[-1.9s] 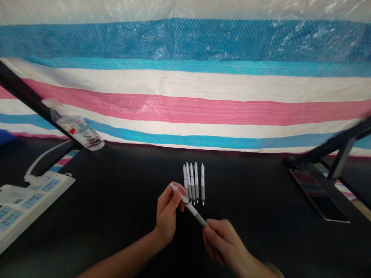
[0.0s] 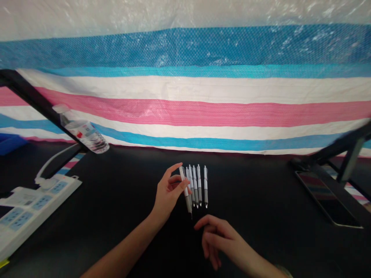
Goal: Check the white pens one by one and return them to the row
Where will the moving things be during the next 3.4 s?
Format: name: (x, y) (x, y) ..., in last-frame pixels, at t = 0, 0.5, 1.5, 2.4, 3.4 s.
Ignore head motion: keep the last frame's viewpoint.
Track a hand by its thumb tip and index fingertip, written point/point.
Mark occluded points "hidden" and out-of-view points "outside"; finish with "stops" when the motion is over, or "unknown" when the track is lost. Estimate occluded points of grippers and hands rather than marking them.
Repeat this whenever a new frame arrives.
white pen with grey grip: (186, 191) (184, 187) (188, 186) (200, 187) (201, 190)
white pen with grey grip: (189, 188) (189, 188) (189, 188) (205, 189) (206, 191)
left hand: (190, 180)/(181, 164) (187, 177)/(178, 162) (180, 192)/(186, 193) (207, 214)/(213, 195) (211, 215)/(214, 205)
right hand: (201, 236)/(196, 232) (201, 236)/(196, 234) (220, 204)/(212, 190) (221, 212)/(210, 193) (218, 216)/(209, 194)

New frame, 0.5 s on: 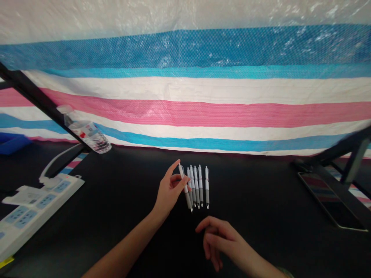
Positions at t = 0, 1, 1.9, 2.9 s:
white pen with grey grip: (185, 187) (189, 186) (201, 188) (202, 190)
white pen with grey grip: (191, 188) (191, 188) (207, 189) (208, 191)
left hand: (188, 177)/(180, 162) (182, 192)/(187, 193) (208, 215)/(214, 196) (212, 215)/(216, 205)
right hand: (202, 236)/(197, 235) (222, 205)/(214, 191) (222, 213)/(212, 193) (220, 217)/(211, 195)

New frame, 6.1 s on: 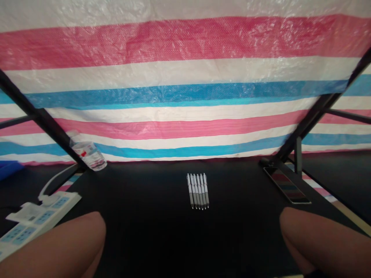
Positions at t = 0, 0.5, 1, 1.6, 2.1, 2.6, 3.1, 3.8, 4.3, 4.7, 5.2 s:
white pen with grey grip: (190, 191) (190, 191) (190, 191) (195, 187) (196, 186) (188, 194) (194, 192) (193, 197) stops
white pen with grey grip: (193, 191) (193, 191) (193, 191) (198, 186) (199, 182) stops

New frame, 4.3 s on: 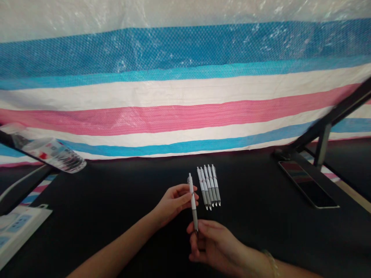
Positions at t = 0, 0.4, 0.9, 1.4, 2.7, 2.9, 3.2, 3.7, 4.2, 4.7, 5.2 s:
left hand: (194, 195)/(195, 190) (193, 196)/(196, 190) (192, 196)/(196, 190) (192, 196)/(195, 190) (186, 187)/(188, 183) (184, 185)/(185, 182) (183, 184)/(185, 181) (193, 204)/(194, 198) (188, 198)/(190, 192) stops
right hand: (199, 223)/(190, 230) (197, 226)/(193, 230) (197, 228)/(193, 233) (198, 224)/(191, 236) (193, 250)/(191, 249) (193, 254)/(191, 250) (194, 256)/(192, 251) (195, 243)/(195, 243) (198, 223)/(189, 234) (196, 233)/(194, 237) (198, 223)/(194, 240)

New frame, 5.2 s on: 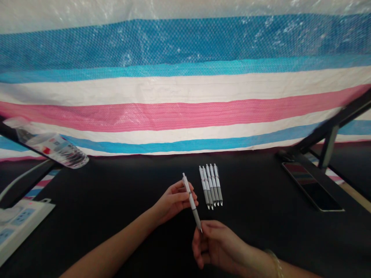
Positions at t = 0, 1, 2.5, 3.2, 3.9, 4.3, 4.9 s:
white pen with grey grip: (192, 203) (190, 203) (192, 207) (196, 189) (199, 189) stops
left hand: (190, 196)/(191, 190) (191, 188)/(188, 170) (192, 191)/(188, 178) (200, 180)/(198, 169) (193, 211)/(201, 210) stops
right hand: (200, 222)/(196, 239) (202, 222)/(185, 231) (204, 255)/(187, 252) (207, 242)/(206, 247) (203, 216)/(204, 217) (206, 214)/(206, 216) (206, 212)/(204, 212)

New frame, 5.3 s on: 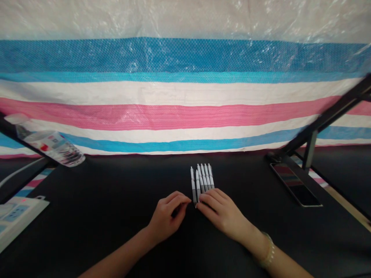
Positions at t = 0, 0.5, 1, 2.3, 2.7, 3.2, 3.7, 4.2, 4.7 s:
white pen with grey grip: (199, 191) (186, 204) (188, 209) (188, 207) (188, 205) (188, 206) (187, 205) (183, 202) (185, 205)
left hand: (185, 205)/(192, 204) (185, 193)/(191, 192) (185, 196)/(188, 193) (189, 197)/(190, 187) (189, 197)/(190, 187) (188, 195)/(189, 186) (188, 194)/(188, 185) (177, 182)/(176, 174) (185, 193)/(184, 185)
right hand: (201, 208)/(196, 207) (200, 253)/(189, 253) (193, 223)/(183, 245) (192, 228)/(187, 230) (190, 230)/(188, 231) (192, 221)/(190, 227) (191, 228)/(188, 233) (189, 246)/(192, 241) (189, 244)/(192, 239)

